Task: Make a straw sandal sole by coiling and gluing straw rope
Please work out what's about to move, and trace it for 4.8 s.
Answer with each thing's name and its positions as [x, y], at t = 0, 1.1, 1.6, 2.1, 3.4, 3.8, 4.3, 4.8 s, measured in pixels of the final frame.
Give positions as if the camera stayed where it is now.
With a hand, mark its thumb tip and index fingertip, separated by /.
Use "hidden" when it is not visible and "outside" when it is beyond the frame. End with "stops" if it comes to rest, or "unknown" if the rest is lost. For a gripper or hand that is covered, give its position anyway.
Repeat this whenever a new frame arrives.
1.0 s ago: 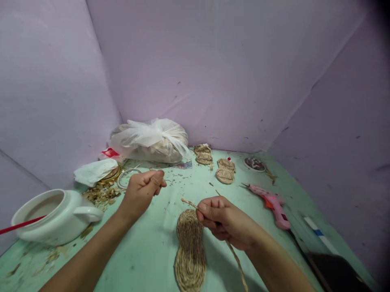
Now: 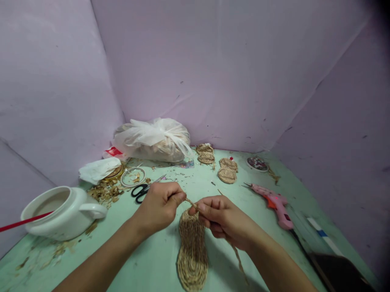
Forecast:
twisted straw rope: [233, 247] [226, 241] [245, 279] outside [222, 218] [229, 220] [213, 220] [207, 210]
left hand: [184, 195]/[179, 207] [176, 190]/[177, 196] [168, 190]/[158, 204] [185, 244]/[177, 263] [197, 284]/outside [196, 286]/outside [187, 231]/[184, 240] [185, 213]/[189, 214]
right hand: [195, 204]/[193, 216] [195, 220]/[197, 212] [224, 281]/[221, 284] [207, 267]/[195, 248] [212, 223]/[214, 231] [218, 218]/[221, 227] [217, 223]/[212, 216] [214, 218]/[211, 220]

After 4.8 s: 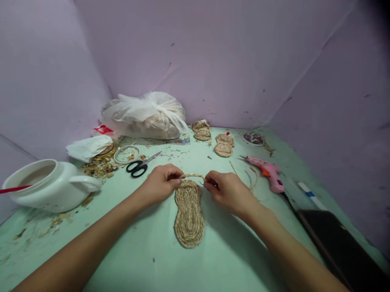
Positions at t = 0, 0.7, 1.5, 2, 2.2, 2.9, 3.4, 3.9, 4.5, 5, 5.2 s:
twisted straw rope: [202, 178] [200, 186] [201, 186] [200, 186] [200, 186] [202, 183] [186, 184] [186, 180] [184, 180] [185, 180] [183, 193]
left hand: [180, 181]/[184, 182] [174, 188]/[180, 189] [174, 189]/[180, 193] [174, 190]/[180, 193] [173, 190]/[180, 192] [174, 185]/[178, 186] [179, 188]/[182, 191] [185, 176]/[185, 182] [186, 169]/[174, 182] [177, 164]/[168, 176] [179, 167]/[171, 178]
right hand: [209, 185]/[206, 187] [203, 190]/[204, 196] [206, 195]/[204, 199] [206, 195]/[204, 198] [206, 196]/[203, 198] [207, 189]/[206, 189] [189, 184]/[190, 198] [185, 180]/[186, 194] [185, 183]/[190, 202] [188, 186]/[193, 203] [187, 194]/[200, 213]

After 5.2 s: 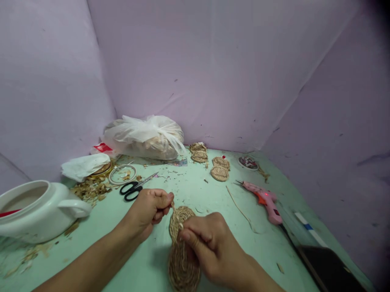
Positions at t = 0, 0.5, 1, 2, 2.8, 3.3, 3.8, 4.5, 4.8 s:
twisted straw rope: [180, 225] [187, 210] [189, 211] [185, 221] [211, 232] [211, 236] [215, 240] [198, 249] [214, 233]
black-handled scissors: [137, 187] [137, 187] [137, 187] [137, 187] [142, 181] [141, 182] [154, 170] [164, 182] [178, 199]
left hand: [176, 195]/[168, 206] [170, 189]/[163, 198] [165, 186]/[166, 176] [171, 208]/[165, 219] [138, 192]/[140, 185] [132, 195]/[139, 188] [155, 173]/[155, 159] [173, 193]/[165, 178] [172, 205]/[176, 190]
right hand: [184, 227]/[197, 251] [193, 216]/[196, 233] [193, 217]/[187, 217] [185, 225]/[187, 230] [198, 207]/[196, 202] [198, 207]/[195, 195] [195, 215]/[196, 196] [181, 225]/[182, 225] [196, 206]/[196, 200]

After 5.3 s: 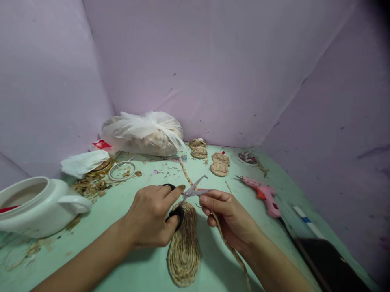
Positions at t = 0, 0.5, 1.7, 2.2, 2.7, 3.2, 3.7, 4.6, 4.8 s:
twisted straw rope: [219, 228] [219, 229] [180, 220] [187, 215] [202, 192] [203, 191] [205, 191] [216, 235] [219, 240]
black-handled scissors: [184, 199] [183, 200] [169, 186] [177, 197] [193, 208] [193, 208] [191, 209] [129, 190] [119, 187]
left hand: [172, 212]/[185, 188] [168, 217]/[188, 195] [183, 195]/[174, 183] [187, 201]/[184, 195] [181, 229]/[191, 215] [180, 231]/[191, 221] [175, 234]/[186, 231] [143, 173]/[145, 172] [169, 191]/[175, 189]
right hand: [199, 199]/[197, 197] [197, 201]/[197, 202] [182, 223]/[178, 226] [188, 216]/[184, 220] [204, 198]/[197, 198] [205, 201]/[196, 204] [204, 203]/[196, 204] [200, 206]/[197, 204] [201, 212]/[198, 209]

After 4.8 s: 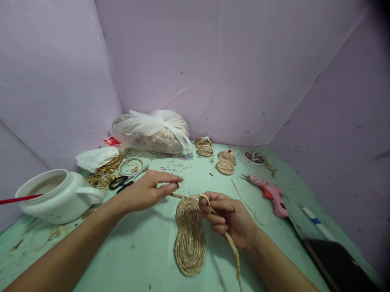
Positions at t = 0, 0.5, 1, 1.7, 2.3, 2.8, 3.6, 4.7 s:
twisted straw rope: [225, 234] [221, 187] [218, 183] [217, 186] [213, 187] [216, 188] [207, 195] [216, 194]
left hand: [177, 186]/[182, 184] [179, 199]/[176, 208] [199, 219]/[190, 226] [203, 210]/[196, 223] [205, 217]/[194, 222] [203, 221]/[192, 224] [197, 215]/[194, 222] [201, 225]/[195, 229]
right hand: [208, 206]/[205, 204] [235, 179]/[236, 172] [200, 195]/[197, 194] [207, 187]/[206, 188] [202, 195]/[201, 196] [204, 192]/[205, 192] [199, 196]/[204, 206] [209, 189]/[207, 191]

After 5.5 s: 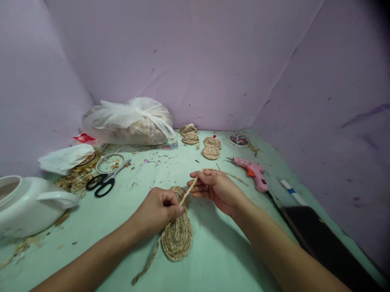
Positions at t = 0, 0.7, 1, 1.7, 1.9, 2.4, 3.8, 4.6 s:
twisted straw rope: [188, 193] [183, 199] [179, 200] [177, 198] [177, 200] [177, 207] [181, 200] [183, 200]
small straw sandal with red bead: [211, 148] [211, 148] [211, 148] [211, 148] [211, 148] [211, 148] [211, 148] [210, 138]
left hand: [187, 210]/[175, 216] [181, 212]/[172, 217] [181, 212]/[172, 217] [180, 204]/[172, 213] [179, 205]/[172, 213] [180, 215]/[172, 218] [182, 204]/[177, 206] [181, 206]/[177, 210]
right hand: [195, 174]/[193, 176] [182, 187]/[185, 186] [179, 188]/[181, 187] [185, 177]/[184, 181] [193, 170]/[193, 173] [192, 172]/[187, 177] [184, 185]/[186, 191] [212, 147]/[213, 142]

